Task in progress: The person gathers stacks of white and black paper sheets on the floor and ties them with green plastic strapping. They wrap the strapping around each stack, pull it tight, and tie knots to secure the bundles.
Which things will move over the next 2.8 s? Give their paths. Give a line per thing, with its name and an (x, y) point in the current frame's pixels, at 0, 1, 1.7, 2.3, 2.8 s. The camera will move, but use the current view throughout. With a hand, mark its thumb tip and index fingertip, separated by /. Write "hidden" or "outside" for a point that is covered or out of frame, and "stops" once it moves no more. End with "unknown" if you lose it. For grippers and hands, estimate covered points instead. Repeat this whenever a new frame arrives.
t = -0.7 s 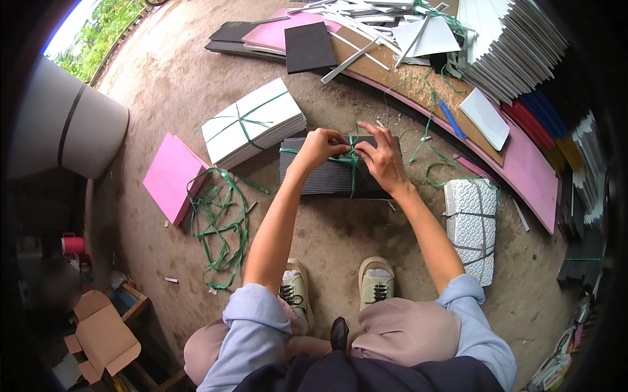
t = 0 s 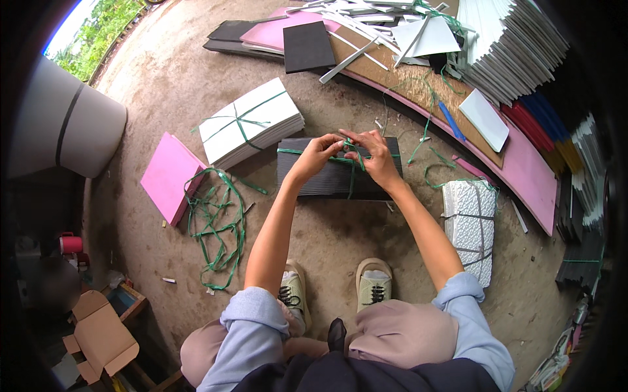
green plastic strap: (350, 153) (338, 159) (342, 163) (354, 161) (349, 160)
left hand: (345, 145)/(348, 144) (283, 160)/(279, 149) (292, 151)/(286, 136) (347, 146)/(342, 147) (334, 124)/(331, 123)
right hand: (351, 150)/(346, 137) (336, 164)/(340, 157) (340, 157)/(343, 156) (368, 152)/(361, 162) (369, 160)/(368, 177)

